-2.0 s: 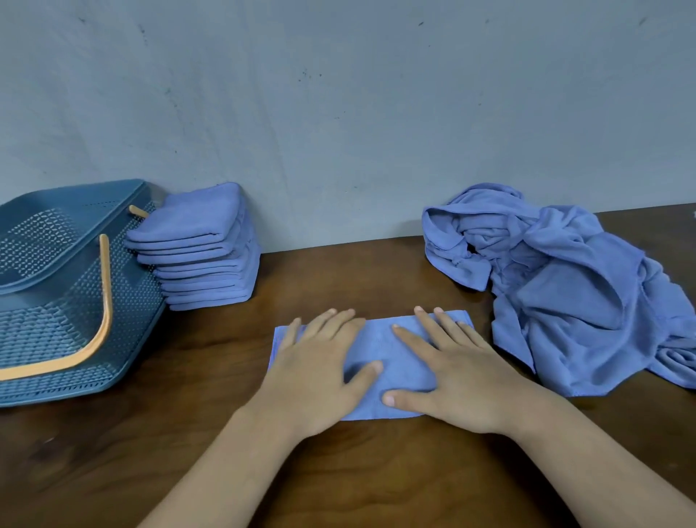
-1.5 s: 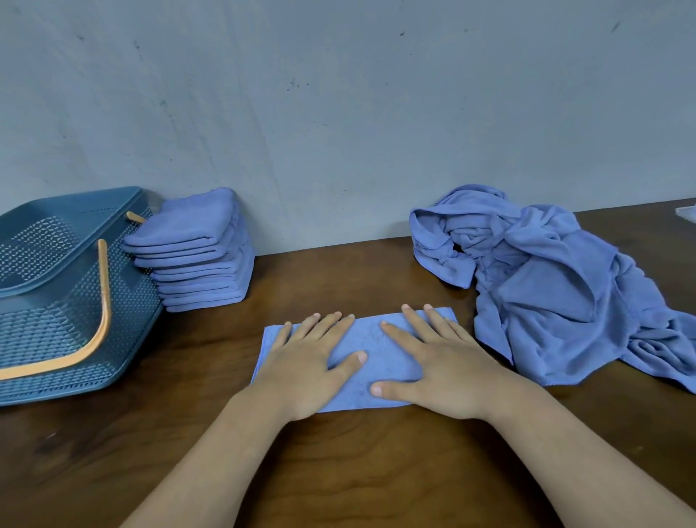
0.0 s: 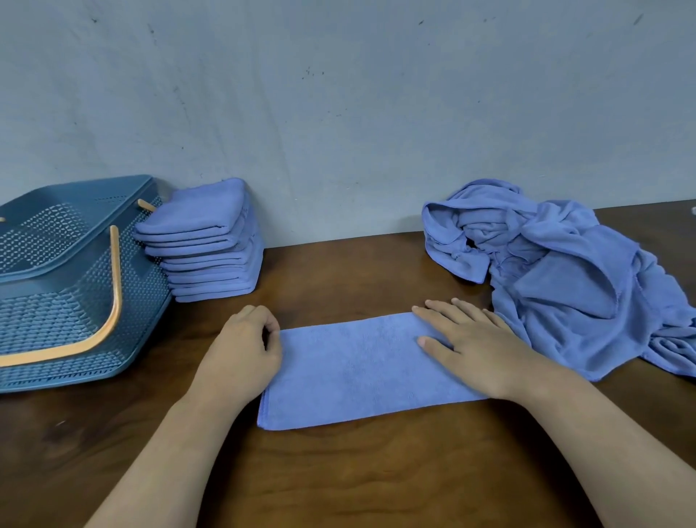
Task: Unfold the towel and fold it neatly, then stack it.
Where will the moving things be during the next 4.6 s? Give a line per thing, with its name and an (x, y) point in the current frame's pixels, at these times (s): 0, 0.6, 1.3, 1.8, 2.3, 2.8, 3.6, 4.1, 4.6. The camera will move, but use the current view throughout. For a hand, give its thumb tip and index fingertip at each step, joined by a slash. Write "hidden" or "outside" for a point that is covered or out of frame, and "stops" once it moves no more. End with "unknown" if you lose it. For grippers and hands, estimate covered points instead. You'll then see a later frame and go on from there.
blue towel: (368, 369) (385, 364) (393, 362) (369, 365) (321, 378) (322, 374) (306, 382) (324, 374) (308, 361)
left hand: (273, 333)/(278, 337) (372, 376)/(371, 325) (378, 379)/(378, 330) (254, 342)/(270, 351) (254, 339)/(268, 355) (253, 332)/(268, 308) (288, 366)/(303, 331) (298, 382)/(298, 331) (259, 321)/(249, 302)
right hand: (423, 334)/(415, 302) (415, 347)/(438, 327) (452, 313)/(437, 318) (401, 294)/(420, 311) (327, 339)/(324, 338) (341, 308)/(325, 306) (293, 433)/(320, 327) (355, 333)/(373, 340) (328, 328)/(336, 314)

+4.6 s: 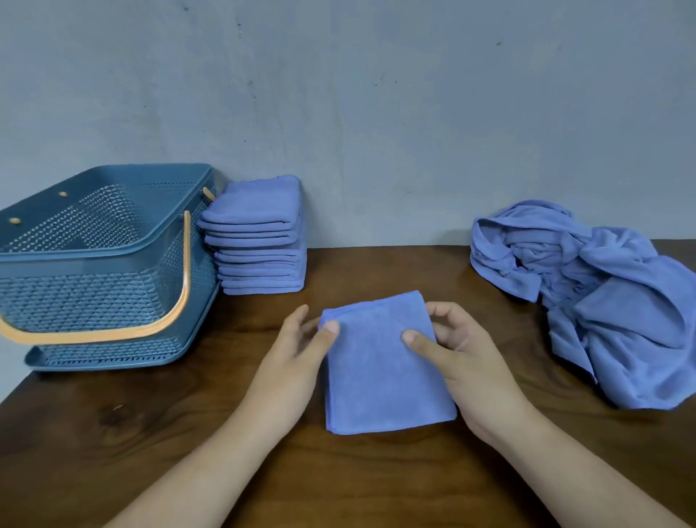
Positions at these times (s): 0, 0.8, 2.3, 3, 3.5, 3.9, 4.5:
blue towel: (384, 365) (310, 307) (247, 186) (256, 187) stops
blue towel: (622, 321) (622, 321) (622, 321) (622, 321) (677, 317) (599, 318) (507, 353)
left hand: (338, 319)/(314, 300) (243, 286)/(259, 288) (247, 289)/(255, 277) (384, 368)/(388, 350) (495, 353)/(486, 341) (493, 343)/(490, 329) (468, 301)/(481, 291)
right hand: (406, 333)/(411, 319) (346, 262)/(339, 255) (289, 172)/(286, 169) (503, 330)/(498, 318) (572, 298)/(587, 269) (625, 295)/(614, 278) (521, 309)/(510, 286)

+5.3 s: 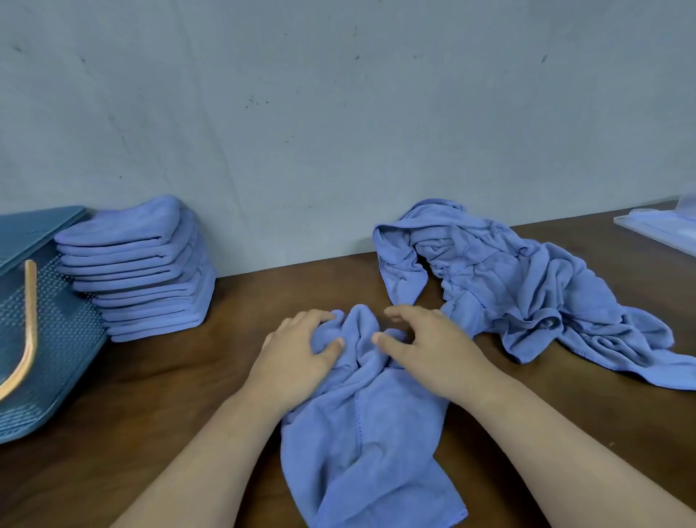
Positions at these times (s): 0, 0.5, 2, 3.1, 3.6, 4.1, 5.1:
blue towel: (364, 419) (363, 407) (359, 429) (354, 414) (355, 414) (339, 391) (316, 359)
left hand: (340, 337)/(338, 319) (288, 286)/(282, 279) (264, 354)/(262, 345) (231, 329)/(255, 319) (245, 339)/(260, 326) (256, 331)/(253, 303) (275, 385)/(242, 433)
right hand: (379, 334)/(383, 309) (389, 298)/(385, 302) (382, 341)/(386, 334) (376, 335)/(366, 293) (380, 345)/(367, 323) (375, 345)/(361, 317) (356, 390)/(346, 353)

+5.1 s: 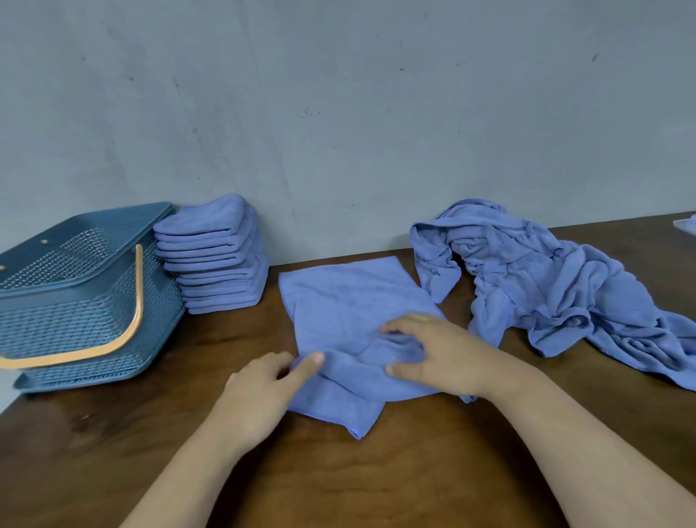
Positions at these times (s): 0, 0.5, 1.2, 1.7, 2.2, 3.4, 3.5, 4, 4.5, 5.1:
blue towel: (353, 337) (349, 333) (360, 370) (352, 370) (366, 387) (361, 423) (357, 418) (354, 411) stops
left hand: (320, 353)/(292, 390) (277, 320)/(284, 317) (254, 329)/(259, 358) (249, 315)/(241, 301) (353, 406)/(343, 353) (301, 331)/(303, 321) (304, 363)/(304, 369) (284, 390)/(292, 380) (310, 352)/(312, 336) (293, 358)/(294, 363)
right hand: (387, 365)/(379, 335) (394, 320)/(400, 326) (473, 354)/(449, 312) (416, 301)/(423, 265) (384, 385)/(365, 366) (398, 328)/(392, 328) (400, 350)/(402, 356) (409, 379)/(411, 370) (396, 353)/(387, 344) (399, 358)/(397, 358)

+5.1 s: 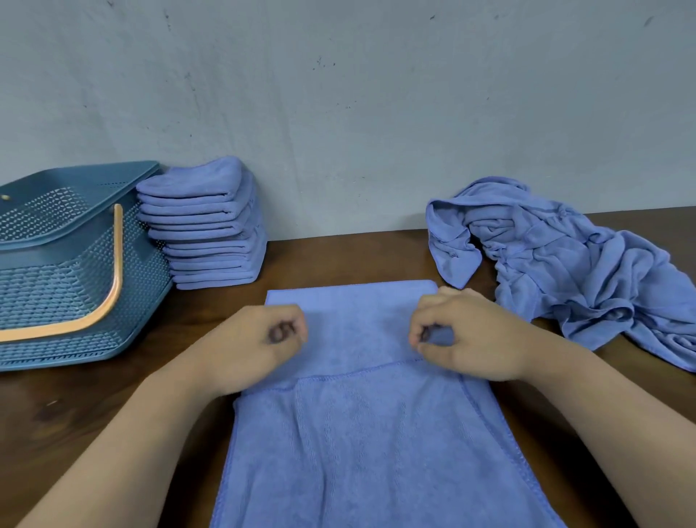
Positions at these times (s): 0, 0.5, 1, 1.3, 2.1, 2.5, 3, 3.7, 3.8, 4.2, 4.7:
left hand: (298, 343)/(300, 348) (282, 399)/(272, 398) (290, 404)/(283, 400) (286, 307)/(278, 320) (280, 288)/(249, 317) (261, 327)/(274, 322) (262, 321)/(276, 307) (263, 358)/(261, 343) (264, 359)/(260, 347) (321, 332)/(320, 301) (249, 314)/(260, 310)
right hand: (421, 348)/(417, 347) (424, 363)/(432, 355) (429, 338)/(439, 339) (430, 291)/(429, 294) (444, 303)/(426, 300) (436, 315)/(420, 297) (432, 312)/(424, 286) (395, 338)/(385, 301) (395, 340)/(384, 303) (388, 342)/(384, 298) (389, 344)/(387, 296)

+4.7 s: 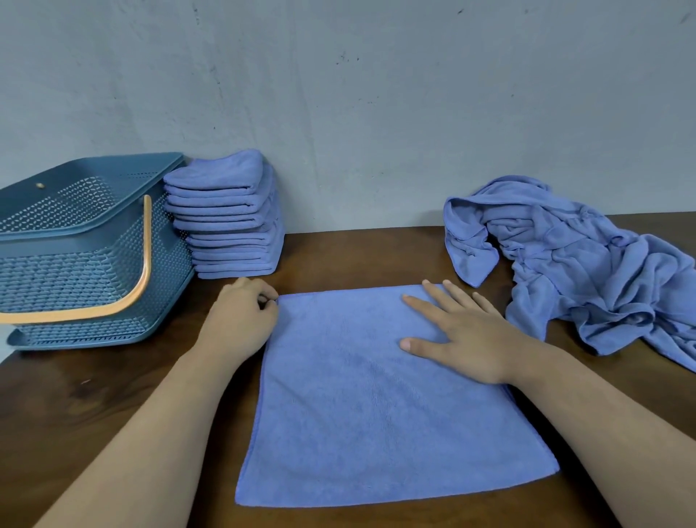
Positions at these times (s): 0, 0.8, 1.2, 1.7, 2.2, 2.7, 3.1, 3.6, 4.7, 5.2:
blue towel: (386, 392) (384, 386) (386, 388) (388, 381) (374, 383) (379, 384) (377, 385) (374, 383) (384, 391) (384, 326)
left hand: (268, 305)/(279, 302) (279, 284)/(281, 290) (367, 342)/(355, 302) (353, 371)/(347, 329) (357, 420)/(346, 354) (359, 436)/(335, 356) (360, 485)/(361, 459) (380, 487)/(370, 491) (246, 475)/(270, 467) (293, 286)/(310, 289)
right hand: (406, 339)/(404, 293) (405, 339)/(405, 291) (404, 340)/(395, 300) (402, 342)/(396, 298) (386, 379)/(383, 333) (411, 447)/(433, 368) (449, 451)/(488, 376) (438, 500)/(429, 475) (535, 458)/(521, 451) (487, 279)/(474, 294)

